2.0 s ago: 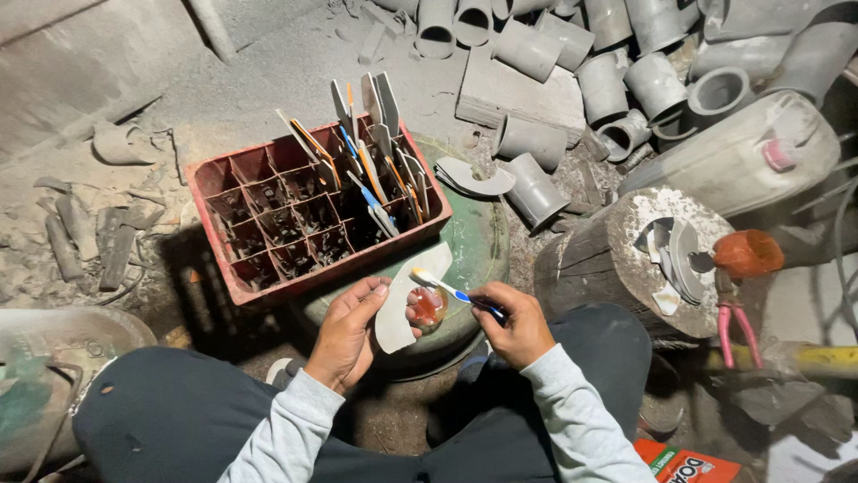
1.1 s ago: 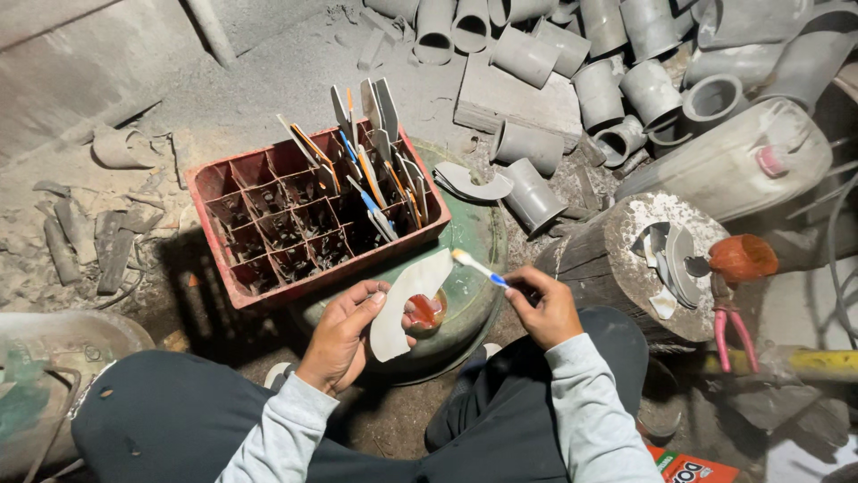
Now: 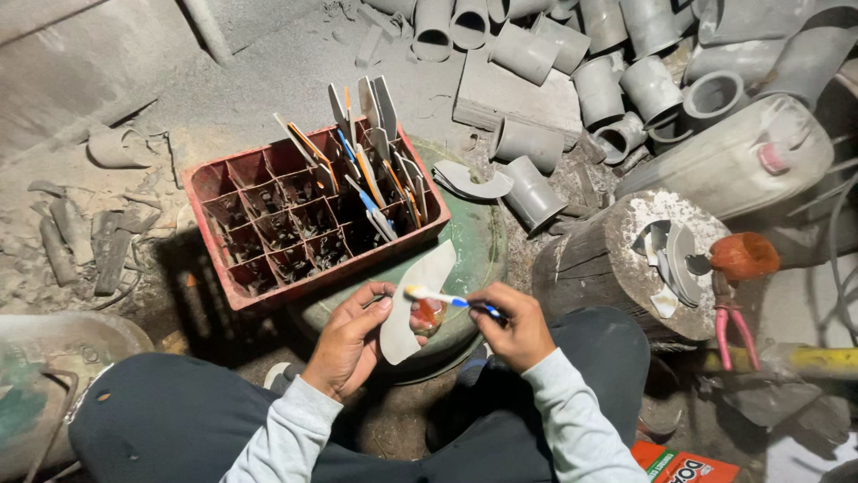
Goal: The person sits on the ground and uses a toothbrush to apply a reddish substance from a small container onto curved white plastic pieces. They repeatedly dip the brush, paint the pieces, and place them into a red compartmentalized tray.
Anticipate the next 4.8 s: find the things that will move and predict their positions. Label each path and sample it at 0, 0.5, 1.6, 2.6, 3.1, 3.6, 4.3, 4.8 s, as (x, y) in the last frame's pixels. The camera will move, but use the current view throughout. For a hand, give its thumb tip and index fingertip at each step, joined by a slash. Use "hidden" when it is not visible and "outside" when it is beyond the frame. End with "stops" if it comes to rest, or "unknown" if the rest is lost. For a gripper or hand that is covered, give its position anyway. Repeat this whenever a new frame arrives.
blue and white toothbrush: (453, 301) (466, 284) (410, 60) (324, 125) (306, 241) (319, 262) (295, 259) (285, 275)
smooth curved white plastic piece: (408, 301) (407, 300) (372, 157) hidden hidden hidden hidden hidden
stack of curved plastic pieces: (471, 185) (471, 185) (471, 185) (471, 185) (471, 185) (466, 190) (482, 191) (658, 168)
left hand: (385, 301)/(397, 294) (389, 308)/(400, 296) (300, 255)/(286, 224) (292, 248)/(291, 228) (335, 252)/(347, 222) (338, 255)/(368, 244) (315, 249)/(341, 238) (306, 268)/(338, 257)
right hand: (478, 313)/(475, 303) (489, 299)/(488, 288) (383, 139)/(379, 111) (356, 160)/(347, 133) (352, 293)/(339, 258) (486, 212)/(486, 179) (487, 224)/(497, 200) (618, 207)/(618, 201)

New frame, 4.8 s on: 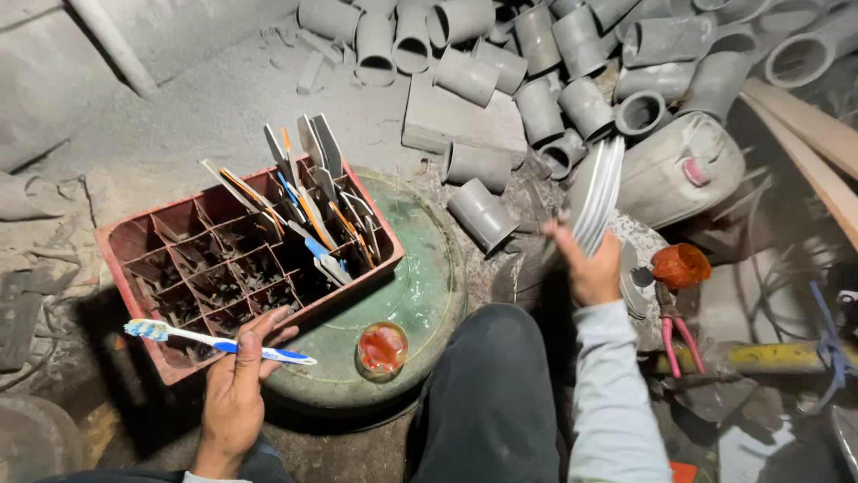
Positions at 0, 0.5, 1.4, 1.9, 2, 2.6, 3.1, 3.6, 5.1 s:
blue and white toothbrush: (220, 343) (184, 352) (164, 344) (151, 347) (147, 342) (114, 354) (312, 346) (394, 302) (408, 352)
stack of curved plastic pieces: (597, 199) (564, 304) (318, 337) (313, 338) (314, 334) (311, 338) (296, 352) (313, 340) (289, 363)
stained hook-shaped white plastic piece: hidden hidden hidden hidden hidden hidden hidden (314, 327) (323, 366)
left hand: (244, 334)/(281, 312) (199, 342)/(251, 316) (181, 332)/(229, 322) (167, 331)/(207, 334) (164, 327)/(205, 328) (132, 336)/(152, 317) (347, 367)/(345, 332) (322, 355)/(301, 345) (292, 384)/(318, 371)
right hand: (563, 237)/(563, 229) (558, 264)/(550, 279) (319, 387)/(333, 357) (313, 389)/(327, 354) (313, 387)/(328, 352) (307, 382)/(326, 354) (348, 378)/(346, 367) (419, 324)/(417, 310) (431, 358)/(430, 342)

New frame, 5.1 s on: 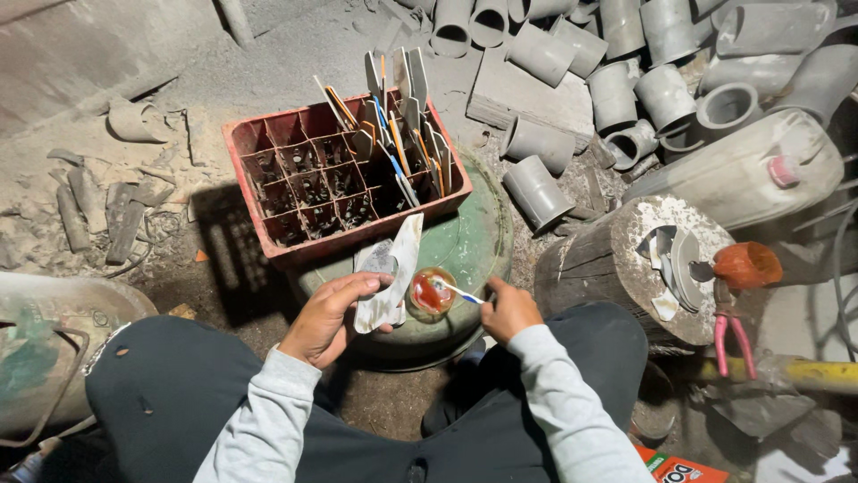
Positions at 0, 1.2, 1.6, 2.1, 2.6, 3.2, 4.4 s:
blue and white toothbrush: (465, 295) (463, 301) (475, 303) (504, 276) (461, 300) (482, 279) (520, 264)
stained hook-shaped white plastic piece: (398, 275) (406, 296) (419, 298) (430, 309) (428, 303) (431, 308) (437, 302)
left hand: (371, 283)/(392, 281) (375, 278)/(402, 286) (381, 281)/(412, 289) (390, 297)/(419, 302) (387, 289)/(410, 297) (396, 299)/(419, 305) (386, 289)/(401, 298)
right hand: (487, 303)/(488, 290) (496, 315)/(491, 303) (501, 320)/(495, 302) (528, 290)/(523, 274) (504, 311)/(495, 293) (504, 297)/(500, 279) (537, 283)/(534, 267)

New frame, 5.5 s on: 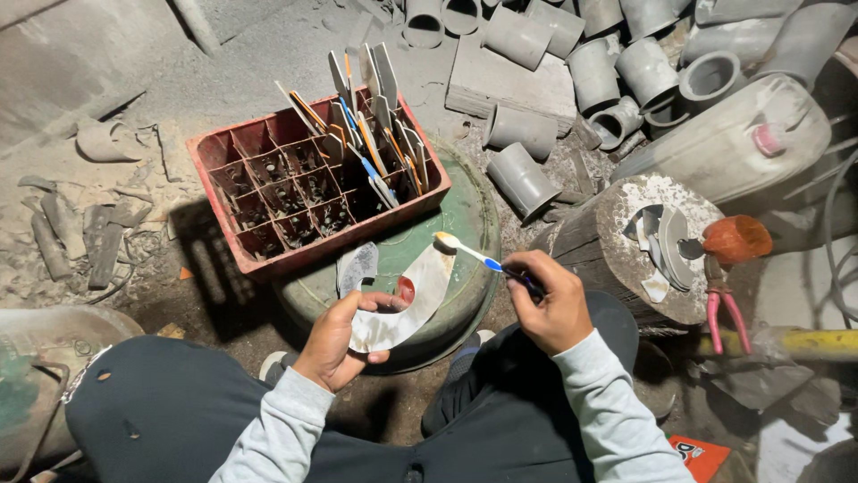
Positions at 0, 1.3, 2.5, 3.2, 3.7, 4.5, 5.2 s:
blue and white toothbrush: (484, 260) (523, 244) (491, 243) (447, 294) (465, 317) (461, 289) (493, 273)
stained hook-shaped white plastic piece: (421, 301) (441, 301) (415, 314) (390, 286) (389, 286) (409, 294) (405, 292)
left hand: (370, 301)/(398, 302) (387, 288)/(408, 297) (392, 311)/(412, 305) (378, 281)/(386, 276) (376, 280)/(384, 272) (391, 286)/(406, 278) (385, 287)/(401, 276)
right hand: (519, 281)/(513, 263) (544, 267)/(541, 252) (494, 279)/(487, 272) (469, 310)/(464, 289) (488, 333)/(491, 321) (476, 308)/(476, 293) (504, 298)/(507, 286)

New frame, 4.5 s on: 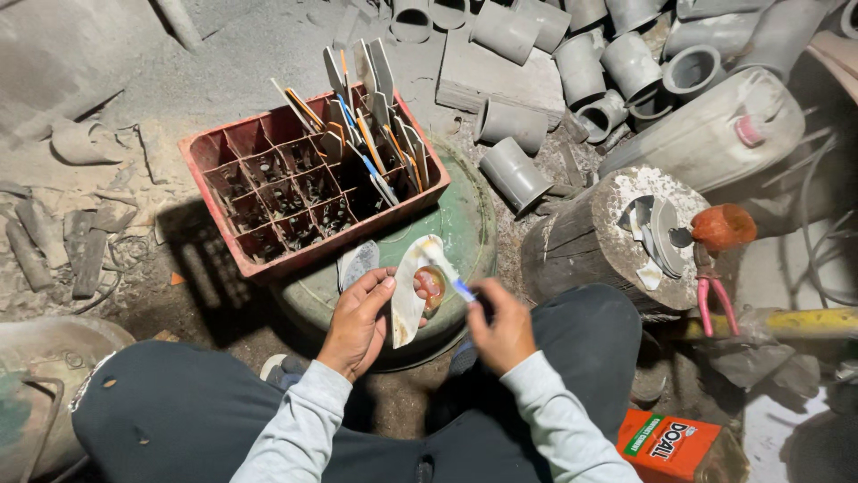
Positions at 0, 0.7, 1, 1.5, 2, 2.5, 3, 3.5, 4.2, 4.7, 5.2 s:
blue and white toothbrush: (457, 282) (487, 264) (457, 280) (467, 275) (486, 258) (455, 269) (451, 279) (474, 262) (468, 264) (465, 260) (463, 255)
stained hook-shaped white plastic piece: (406, 288) (402, 286) (401, 284) (399, 287) (405, 290) (404, 286) (397, 282) (392, 282) (281, 129) (255, 69) (251, 75)
left hand: (388, 280)/(402, 272) (382, 282)/(398, 270) (378, 279)/(394, 266) (378, 280)/(397, 271) (383, 284)/(402, 275) (382, 284)/(400, 272) (372, 280)/(389, 268) (371, 283)/(387, 270) (263, 176)/(265, 143) (272, 130)/(265, 132) (279, 136)/(281, 134)
right hand: (472, 300)/(472, 285) (499, 289)/(501, 277) (473, 300)/(472, 286) (485, 295)/(482, 278) (500, 282)/(497, 268) (482, 286)/(478, 273) (473, 296)/(470, 282) (490, 284)/(489, 270) (487, 281)/(487, 270) (488, 278)/(485, 267) (483, 270)/(478, 263)

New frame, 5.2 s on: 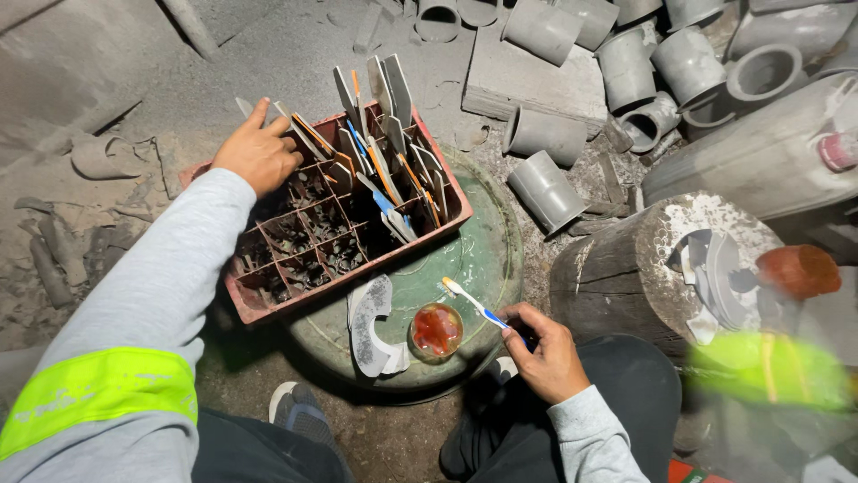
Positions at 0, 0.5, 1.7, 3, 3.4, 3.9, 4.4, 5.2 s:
blue and white toothbrush: (483, 310) (487, 308) (472, 329) (506, 316) (485, 353) (470, 347) (516, 316) (491, 335)
stained hook-shaped white plastic piece: (249, 111) (245, 119) (255, 153) stops
gray-speckled curved plastic piece: (366, 323) (366, 323) (383, 351) (426, 380) (410, 374) (421, 380) (419, 381) (427, 387)
left hand: (287, 167)/(291, 162) (295, 174)/(304, 166) (372, 350)/(374, 352) (390, 367)/(409, 346) (382, 359)/(399, 338) (395, 365)/(412, 346) (389, 366)/(407, 348) (402, 365)/(420, 348)
right hand: (506, 329)/(500, 319) (508, 329)/(502, 317) (498, 341)/(494, 332) (522, 340)/(522, 324) (509, 372)/(507, 353) (497, 371)/(493, 353) (534, 343)/(536, 327) (507, 365)/(506, 346)

